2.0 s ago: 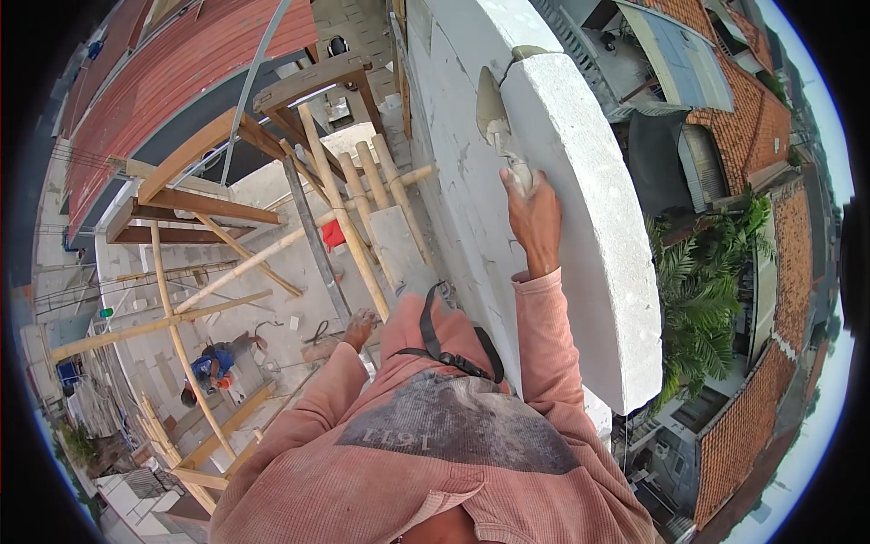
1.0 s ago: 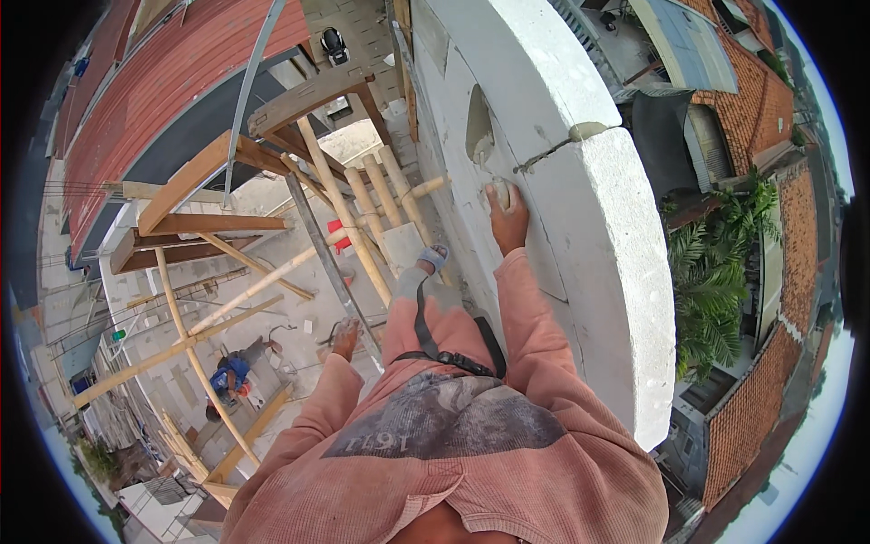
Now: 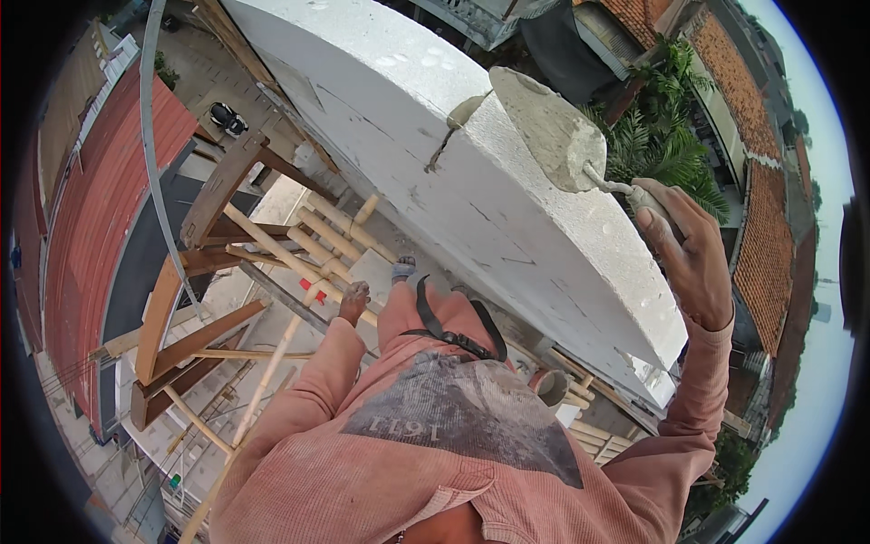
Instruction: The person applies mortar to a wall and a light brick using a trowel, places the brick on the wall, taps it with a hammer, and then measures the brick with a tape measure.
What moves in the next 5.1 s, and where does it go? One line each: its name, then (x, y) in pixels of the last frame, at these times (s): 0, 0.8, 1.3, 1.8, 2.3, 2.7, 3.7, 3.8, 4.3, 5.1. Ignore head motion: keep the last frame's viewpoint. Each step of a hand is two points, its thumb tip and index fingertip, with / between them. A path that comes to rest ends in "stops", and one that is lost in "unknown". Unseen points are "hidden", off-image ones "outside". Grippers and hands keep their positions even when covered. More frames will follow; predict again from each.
steel trowel with wooden handle: (578, 156) (612, 182) (541, 353) (559, 333) (513, 287) (594, 417) (667, 282) (688, 280) (662, 302) (702, 350)
left hand: (362, 279)/(365, 280) (352, 292)/(351, 290) (354, 265)/(353, 264) (361, 209)/(361, 207) (343, 254)/(342, 255) (406, 290)/(398, 291) (390, 31)/(400, 10) (363, 33)/(387, 14) (396, 50)/(394, 16) (398, 48)/(393, 22)
right hand: (637, 210)/(637, 191) (663, 238)/(673, 212) (541, 397)/(536, 384) (541, 309)/(541, 310) (478, 259)/(482, 268) (551, 402)/(560, 399) (664, 318)/(672, 320) (677, 317)/(685, 327) (701, 319)/(681, 338) (696, 387)/(695, 387)

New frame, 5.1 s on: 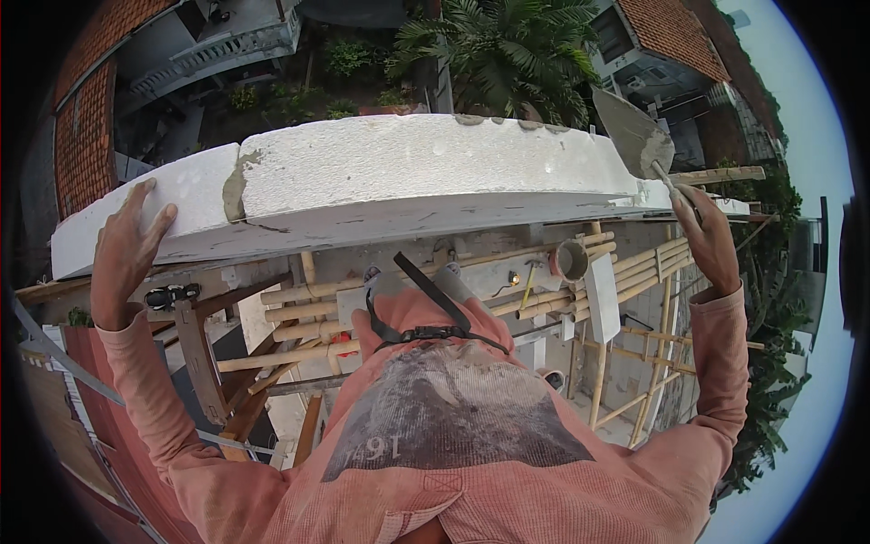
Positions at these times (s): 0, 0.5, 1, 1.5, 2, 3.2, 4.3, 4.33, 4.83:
steel trowel with wooden handle: (652, 154) (571, 178) (470, 173) (297, 148) (346, 144) (476, 99) (216, 176) (208, 184) (237, 180)
left hand: (166, 200)/(152, 180) (167, 204)/(151, 182) (169, 206)/(148, 184) (172, 200)/(151, 177) (174, 199)/(151, 180) (152, 237)/(130, 210) (158, 225)/(131, 207) stops
right hand: (674, 194)/(675, 192) (578, 233)/(592, 210) (511, 213)/(516, 181) (372, 128)/(347, 88) (433, 122)/(391, 84) (519, 98)/(513, 83) (247, 178)/(237, 171) (241, 184)/(231, 176) (290, 173)/(265, 165)

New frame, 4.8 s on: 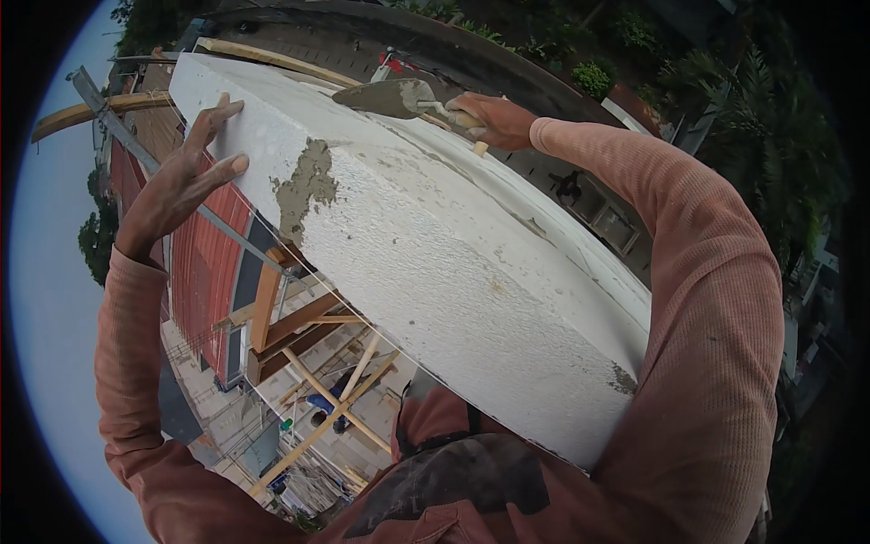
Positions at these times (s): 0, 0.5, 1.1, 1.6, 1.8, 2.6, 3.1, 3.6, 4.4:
steel trowel with wooden handle: (408, 101) (539, 186) (622, 249) (749, 223) (736, 529) (334, 221) (318, 224) (474, 535) (513, 128)
left hand: (243, 157)/(234, 105) (239, 155)/(231, 102) (239, 152)/(234, 102) (238, 145)/(250, 109) (239, 133)/(246, 92) (419, 314)/(420, 301) (426, 326)/(431, 324) (392, 250)/(398, 243) (396, 262)/(403, 258)
right hand: (470, 133)/(450, 105) (586, 234)/(575, 200) (664, 301)/(659, 267) (794, 391)/(765, 287) unknown

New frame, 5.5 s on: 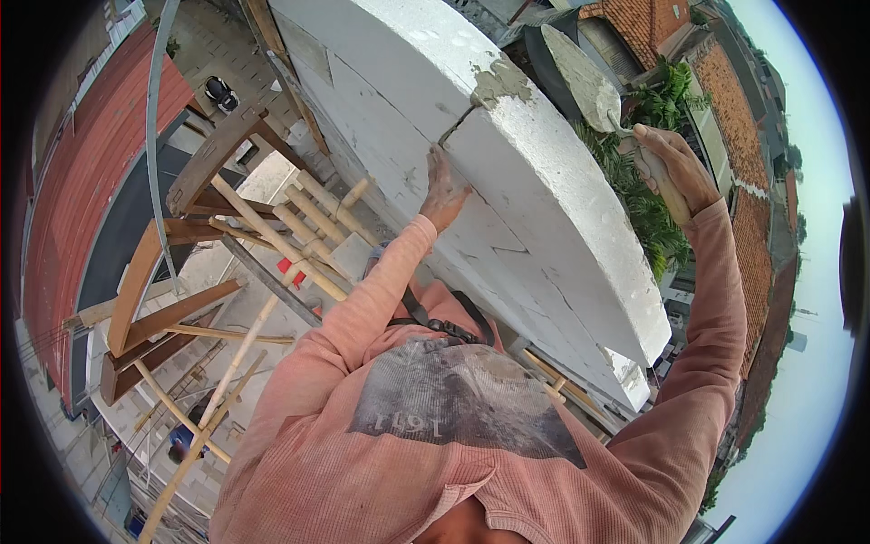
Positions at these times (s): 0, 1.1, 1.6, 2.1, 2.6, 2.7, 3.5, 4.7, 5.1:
steel trowel with wooden handle: (605, 109) (451, 251) (482, 345) (533, 393) (514, 410) (501, 415) (485, 420) (518, 391) (518, 391)
left hand: (469, 184)/(435, 139) (319, 241)/(321, 245) (392, 114)/(401, 127) (514, 323)/(509, 311) (621, 356)/(616, 352) (601, 366)/(601, 360) (554, 366)/(556, 360) (422, 343)/(434, 298) (433, 340)/(445, 300)
right hand: (635, 130)/(626, 147) (457, 281)/(463, 292) (473, 359)/(471, 369) (511, 395)/(505, 393) (520, 406)/(511, 401) (509, 410)/(500, 408) (490, 419)/(483, 416) (487, 386)/(482, 381) (467, 351)/(473, 353)

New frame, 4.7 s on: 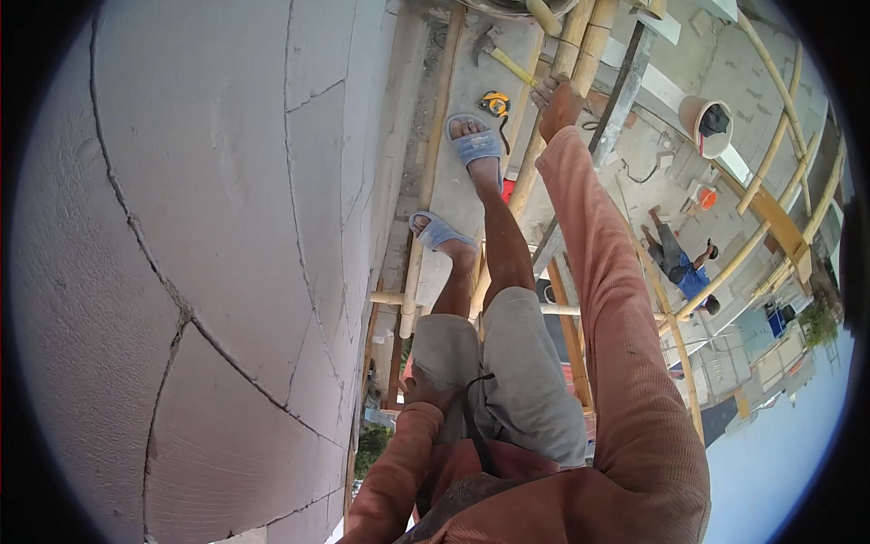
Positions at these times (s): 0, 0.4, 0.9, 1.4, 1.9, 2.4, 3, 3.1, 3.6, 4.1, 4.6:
yellow and black tape measure: (495, 103) (500, 93) (455, 287) (402, 438) (369, 489) (433, 534) (443, 532) (444, 538) outside hidden hidden
left hand: (464, 384)/(410, 360) (455, 377)/(402, 357) (406, 346)/(392, 319) (381, 408)/(395, 373) (339, 483)/(348, 439) (405, 522)/(406, 467) (425, 505)/(418, 484) (415, 509)/(409, 494) (310, 537)/(304, 519) (232, 517)/(222, 500) (238, 492)/(229, 479)
right hand: (550, 64)/(542, 65) (492, 101)/(491, 84) (447, 296)/(454, 251) (473, 480)/(465, 454) (548, 462)/(556, 450) (418, 532)/(446, 499) (428, 523)/(453, 483) (431, 532)/(459, 491) (707, 458)/(730, 424) outside/(754, 507) unknown

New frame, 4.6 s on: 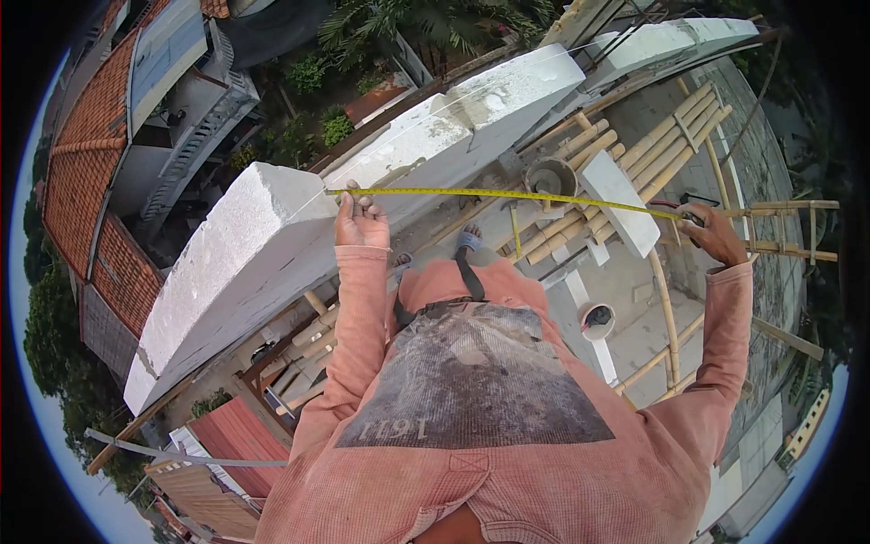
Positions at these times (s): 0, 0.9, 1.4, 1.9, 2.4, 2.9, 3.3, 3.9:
yellow and black tape measure: (691, 218) (661, 151) (670, 156) (664, 138) (661, 144) (692, 153) (707, 195) (759, 221)
left hand: (341, 188)/(344, 180) (327, 187)/(331, 184) (326, 187)/(331, 182) (322, 187)/(330, 180) (320, 187)/(329, 181) (301, 187)/(303, 173) (360, 202)/(352, 196) (329, 223)/(329, 203)
right hand: (685, 218)/(687, 214) (653, 125)/(650, 124) (664, 121)/(666, 126) (665, 106)/(666, 111) (666, 112)/(669, 118) (685, 124)/(682, 123) (702, 159)/(695, 173) (753, 181)/(738, 185)

